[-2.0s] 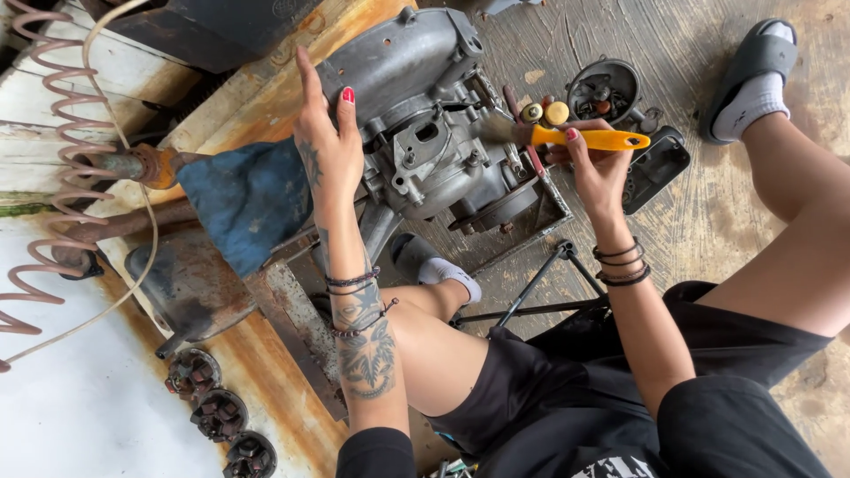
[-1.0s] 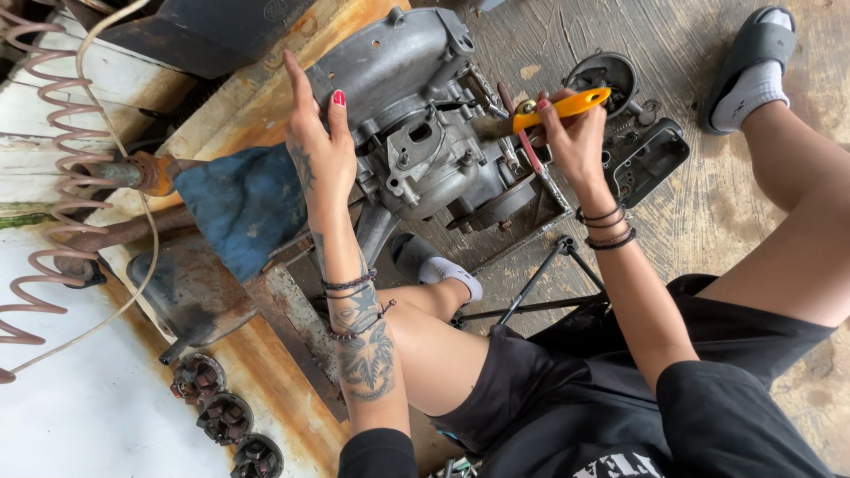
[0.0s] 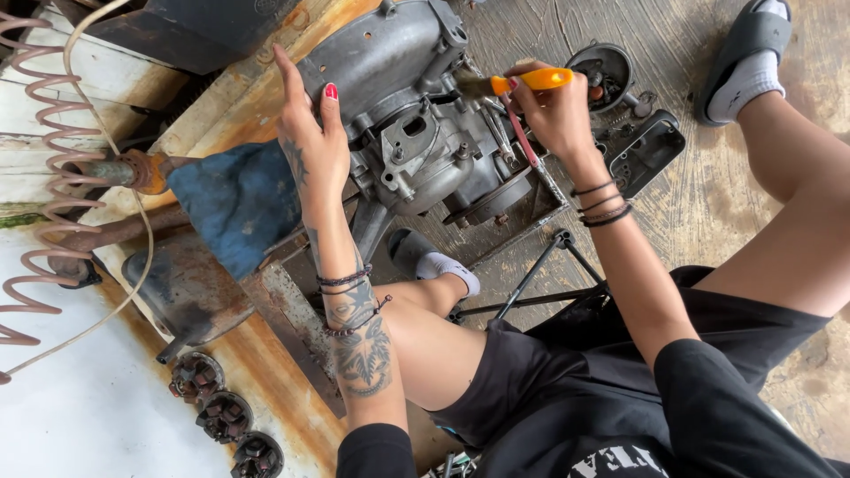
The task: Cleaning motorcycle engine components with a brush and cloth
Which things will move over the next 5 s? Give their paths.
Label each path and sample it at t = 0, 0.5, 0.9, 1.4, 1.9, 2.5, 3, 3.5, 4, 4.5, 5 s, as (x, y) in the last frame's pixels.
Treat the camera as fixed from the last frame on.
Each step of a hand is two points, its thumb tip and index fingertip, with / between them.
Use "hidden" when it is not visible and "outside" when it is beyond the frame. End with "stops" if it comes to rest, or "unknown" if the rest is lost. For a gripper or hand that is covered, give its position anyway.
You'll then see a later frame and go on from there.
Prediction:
yellow-handled paintbrush: (514, 84) (536, 142) (520, 150) (523, 157) (512, 156) (468, 216) (451, 233) (467, 226) (502, 243) (560, 134) (524, 107)
left hand: (321, 89)/(269, 47) (321, 88)/(268, 46) (323, 89)/(270, 47) (323, 86)/(271, 48) (323, 86)/(273, 50) (332, 81)/(296, 48) (338, 80)/(327, 74) (344, 81)/(334, 81) (339, 82)/(323, 68) (345, 85)/(272, 49) (358, 93)/(267, 55)
right hand: (510, 87)/(505, 81) (530, 135)/(522, 134) (518, 150)/(515, 140) (509, 162)/(514, 160) (505, 155)/(514, 157) (473, 220)/(454, 207) (467, 234)/(442, 241) (467, 232)/(449, 218) (504, 242)/(501, 233) (569, 140)/(562, 125) (511, 89)/(505, 102)

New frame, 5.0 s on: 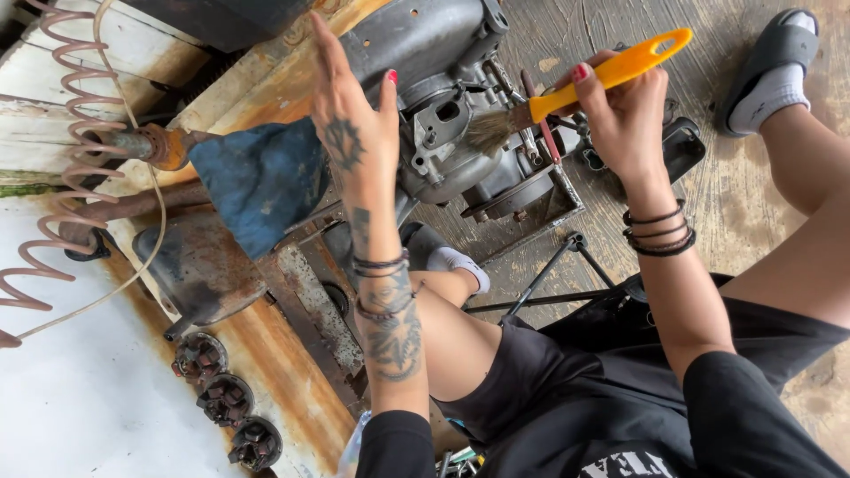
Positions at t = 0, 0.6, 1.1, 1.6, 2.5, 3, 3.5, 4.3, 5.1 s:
yellow-handled paintbrush: (578, 92) (659, 98) (593, 89) (606, 88) (612, 85) (610, 99) (575, 115) (561, 120) (516, 206)
left hand: (403, 68)/(320, 19) (446, 131)/(431, 112) (437, 110)/(430, 113) (429, 97)/(430, 94) (434, 97)/(439, 88) (430, 99)/(435, 90) (415, 105)/(434, 71) (424, 136)/(416, 92) (416, 136)/(417, 96)
right hand: (568, 71)/(556, 86) (673, 76)/(653, 86) (597, 70)/(582, 78) (613, 70)/(598, 78) (614, 69)/(603, 70) (612, 82)/(598, 85) (586, 101)/(579, 95) (553, 116)/(545, 114) (509, 203)/(504, 205)

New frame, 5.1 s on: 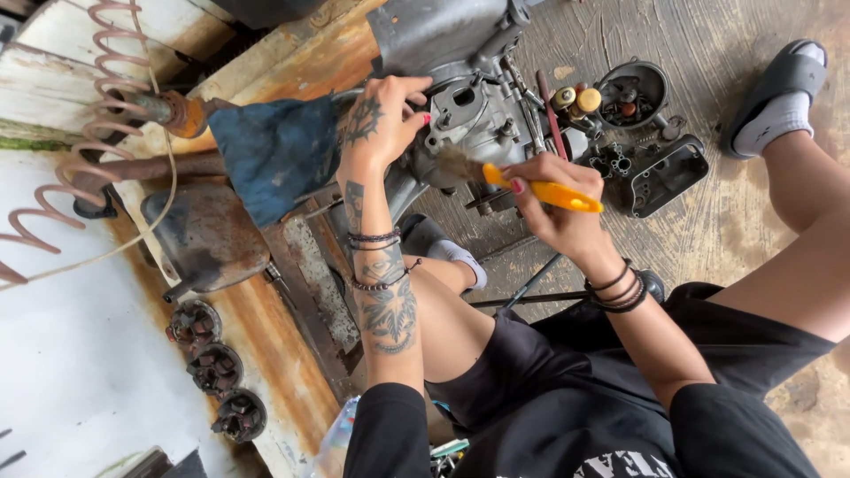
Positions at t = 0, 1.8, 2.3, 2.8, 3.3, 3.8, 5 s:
yellow-handled paintbrush: (518, 183) (360, 236) (349, 309) (374, 265) (448, 237) (457, 234) (558, 164)
left hand: (427, 120)/(431, 81) (313, 296)/(271, 295) (317, 297)/(275, 292) (327, 287)/(295, 280) (330, 290)/(305, 280) (402, 242)/(383, 221) (410, 222)/(389, 191)
right hand: (511, 179)/(507, 183) (356, 232)/(350, 232) (357, 325)/(367, 328) (372, 265)/(371, 264) (447, 254)/(452, 255) (456, 234)/(449, 231) (556, 167)/(562, 158)

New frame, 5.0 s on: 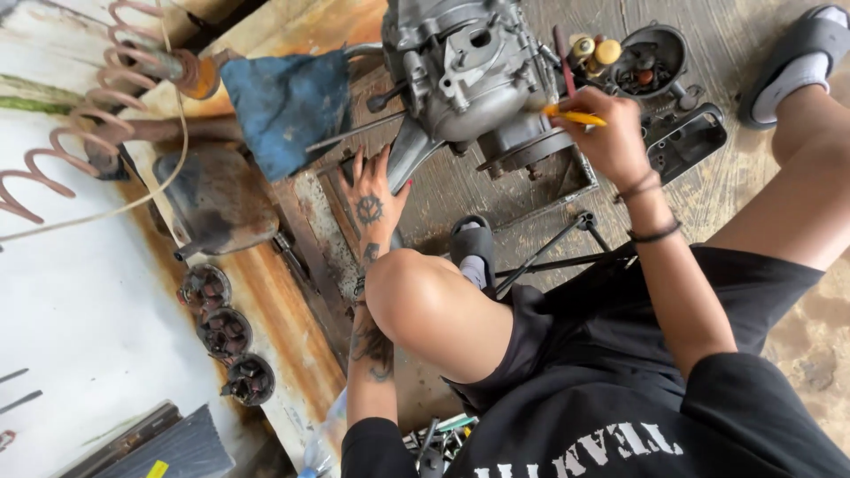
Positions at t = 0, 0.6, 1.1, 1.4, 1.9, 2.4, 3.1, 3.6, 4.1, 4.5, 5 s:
yellow-handled paintbrush: (560, 114) (603, 59) (439, 136) (412, 151) (354, 21) (318, 40) (329, 60) (330, 66) (344, 15) outside outside
right hand: (559, 117)/(565, 107) (616, 58)/(617, 54) (438, 145)/(436, 142) (404, 143)/(405, 139) (350, 11)/(373, 19) (308, 36)/(320, 32) (330, 52)/(341, 48) (316, 46)/(346, 56) (340, 14)/(347, 16) outside outside

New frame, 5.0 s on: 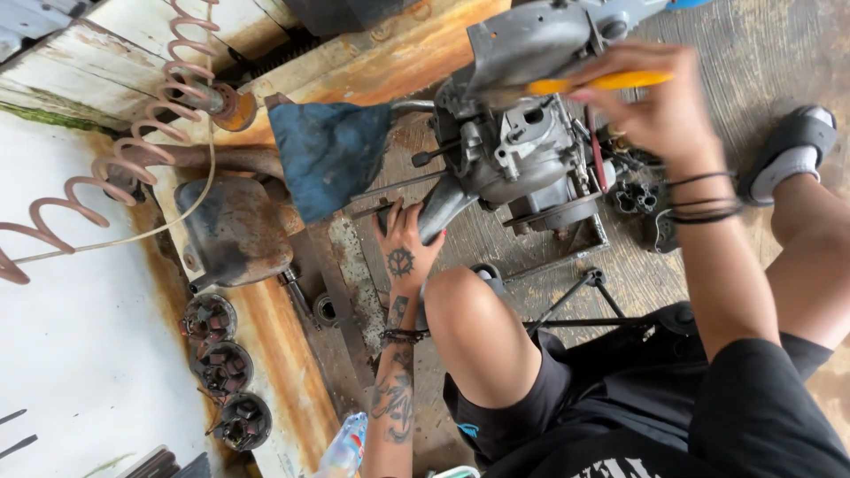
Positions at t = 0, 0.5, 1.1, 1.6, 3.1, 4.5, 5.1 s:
yellow-handled paintbrush: (571, 85) (537, 108) (616, 57) (655, 84) (703, 86) (664, 155) (627, 213)
right hand: (575, 77)/(579, 72) (545, 117)/(542, 111) (610, 76)/(607, 77) (650, 99)/(649, 97) (696, 97)/(689, 94) (660, 152)/(655, 151) (638, 207)/(637, 203)

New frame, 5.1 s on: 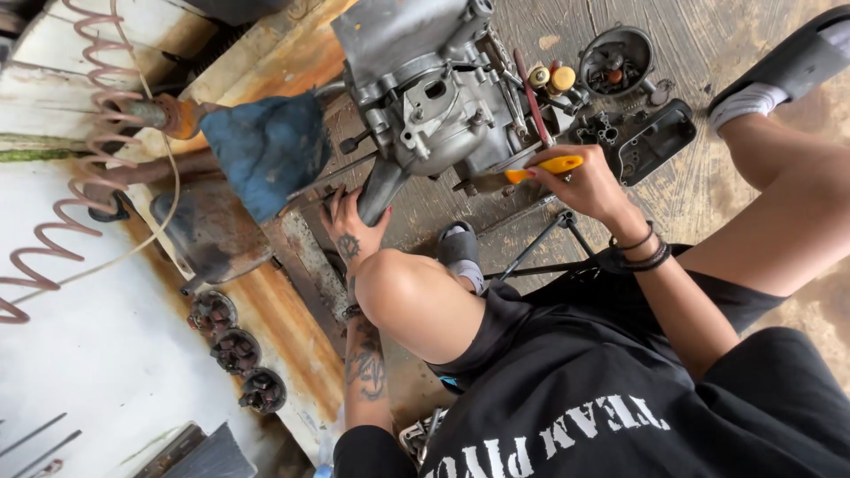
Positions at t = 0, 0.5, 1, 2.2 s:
yellow-handled paintbrush: (527, 173) (575, 186) (520, 224) (499, 291)
left hand: (387, 211)/(361, 192) (387, 209)/(360, 192) (391, 202)/(366, 188) (364, 263)/(356, 243)
right hand: (537, 165)/(536, 161) (572, 185)/(569, 183) (528, 219)/(527, 215) (515, 331)/(520, 304)

